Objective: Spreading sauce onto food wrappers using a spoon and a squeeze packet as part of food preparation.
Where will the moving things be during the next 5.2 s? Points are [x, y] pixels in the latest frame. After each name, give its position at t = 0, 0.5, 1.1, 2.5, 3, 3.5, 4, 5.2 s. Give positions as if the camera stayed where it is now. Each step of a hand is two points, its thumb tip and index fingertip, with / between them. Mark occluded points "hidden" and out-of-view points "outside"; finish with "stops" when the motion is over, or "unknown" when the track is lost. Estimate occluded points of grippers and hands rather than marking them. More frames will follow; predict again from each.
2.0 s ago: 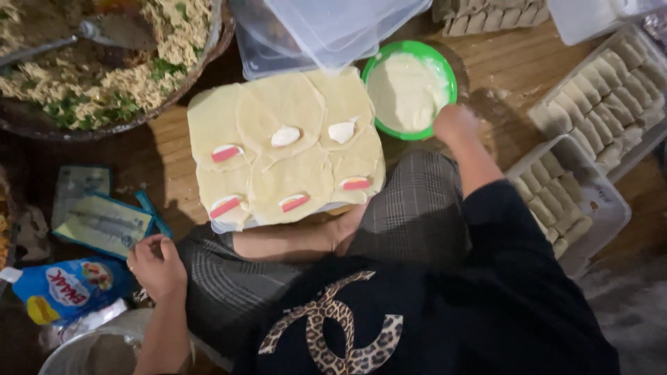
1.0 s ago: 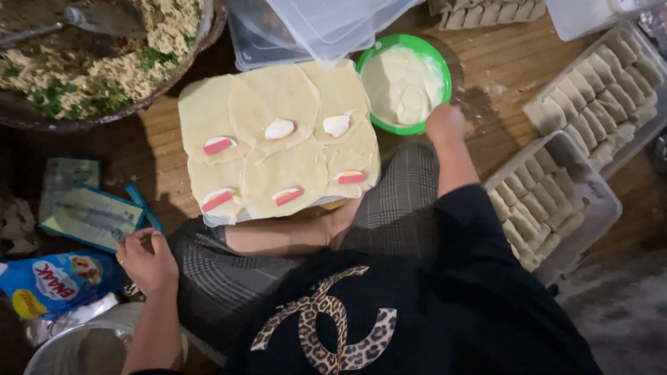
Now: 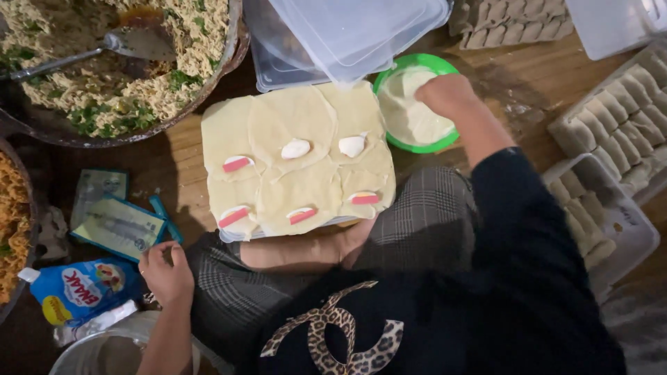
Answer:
metal spoon: hidden hidden [430, 109] [430, 117] [450, 93] [436, 109] [451, 103] [414, 76]
right hand: [436, 93]/[435, 100] [408, 105]/[417, 110] [446, 119]/[449, 127] [429, 129]/[428, 128] [464, 107]/[460, 107] [442, 123]/[440, 133] [466, 114]/[460, 115] [442, 89]/[436, 97]

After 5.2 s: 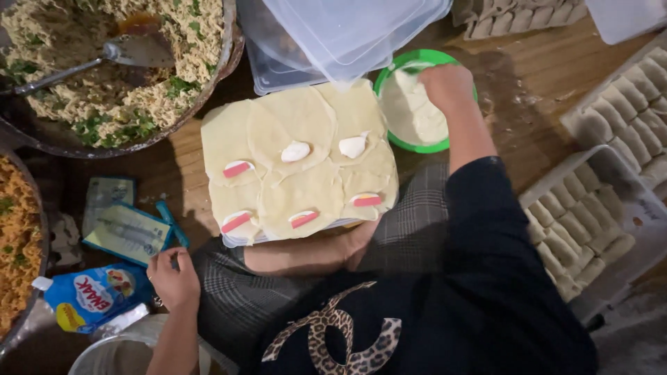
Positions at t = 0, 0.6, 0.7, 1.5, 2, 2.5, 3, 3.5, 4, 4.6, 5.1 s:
metal spoon: [415, 73] [427, 94] [429, 98] [444, 125] [460, 127] [453, 132] [452, 130] [450, 128] [447, 122] [445, 93] [443, 69]
right hand: [445, 85]/[438, 94] [429, 86]/[418, 92] [411, 105]/[421, 107] [460, 117]/[445, 123] [469, 121]/[472, 120] [466, 131]/[471, 128] [459, 131]/[457, 142] [461, 132]/[467, 141] [459, 117]/[451, 117] [442, 69]/[438, 81] [467, 66]/[463, 73]

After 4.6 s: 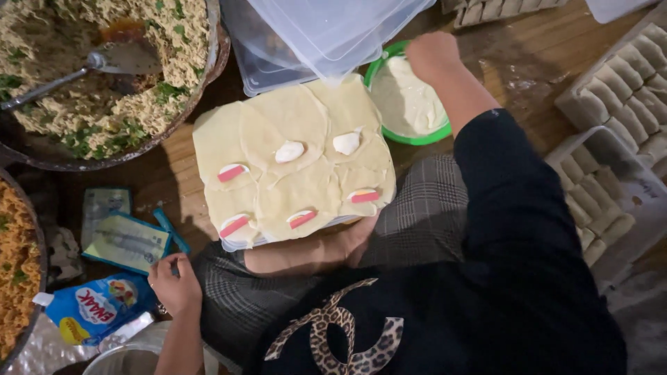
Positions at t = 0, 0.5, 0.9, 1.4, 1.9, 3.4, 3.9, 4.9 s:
metal spoon: [435, 82] [432, 58] [437, 62] [444, 67] [451, 72] [454, 89] [429, 113] [422, 124]
right hand: [430, 58]/[428, 71] [456, 53]/[452, 60] [402, 107]/[408, 113] [421, 70]/[411, 75] [478, 83]/[478, 86] [468, 108]/[464, 107] [438, 117]/[438, 121] [431, 127]/[432, 128]

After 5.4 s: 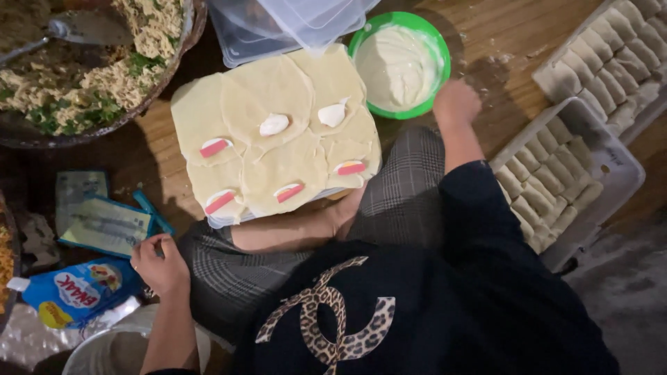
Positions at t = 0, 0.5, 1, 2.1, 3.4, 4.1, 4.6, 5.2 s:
metal spoon: [430, 99] [410, 103] hidden [401, 31] [396, 106] [412, 88] [368, 166] [388, 147]
right hand: [447, 87]/[447, 97] [425, 100]/[425, 104] [439, 103]/[441, 107] [432, 40]/[425, 48] [410, 112]/[409, 112] [436, 101]/[432, 104] [401, 168]/[398, 167] [419, 161]/[417, 158]

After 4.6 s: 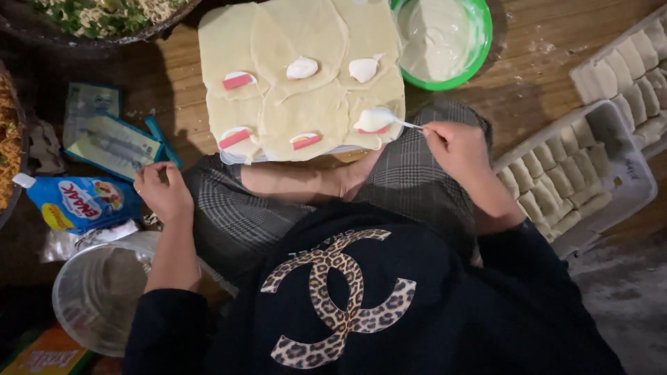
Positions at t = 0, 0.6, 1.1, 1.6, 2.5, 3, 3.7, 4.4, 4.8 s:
metal spoon: [394, 121] [418, 105] [437, 70] [429, 72] [318, 133] [395, 82] [436, 78] [325, 38] [253, 69]
right hand: [427, 128]/[424, 127] [447, 124]/[445, 122] [449, 82]/[449, 84] [443, 79]/[457, 85] [351, 140]/[346, 139] [426, 95]/[424, 101] [445, 87]/[446, 85] [366, 50]/[363, 47] [287, 76]/[284, 75]

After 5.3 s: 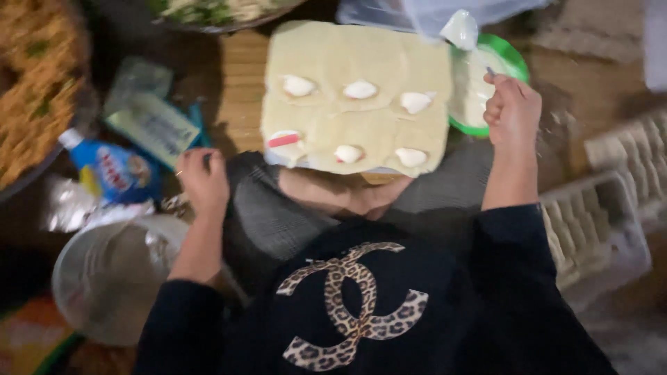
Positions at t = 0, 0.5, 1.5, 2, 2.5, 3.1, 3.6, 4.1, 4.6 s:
metal spoon: [474, 50] [482, 118] [434, 89] [303, 137] [314, 124] [338, 92] [481, 64] [399, 86] [379, 90]
left hand: [216, 153]/[214, 155] [216, 156]/[215, 156] [244, 158]/[244, 160] [266, 169]/[262, 155] [268, 168]/[266, 150] [256, 159]/[249, 146] [247, 151]/[246, 143] [249, 148]/[248, 142] [246, 149]/[245, 147]
right hand: [498, 77]/[489, 79] [494, 131]/[493, 135] [463, 108]/[455, 113] [331, 138]/[330, 136] [346, 130]/[341, 130] [369, 107]/[364, 110] [503, 93]/[491, 94] [426, 103]/[423, 100] [400, 105]/[400, 101]

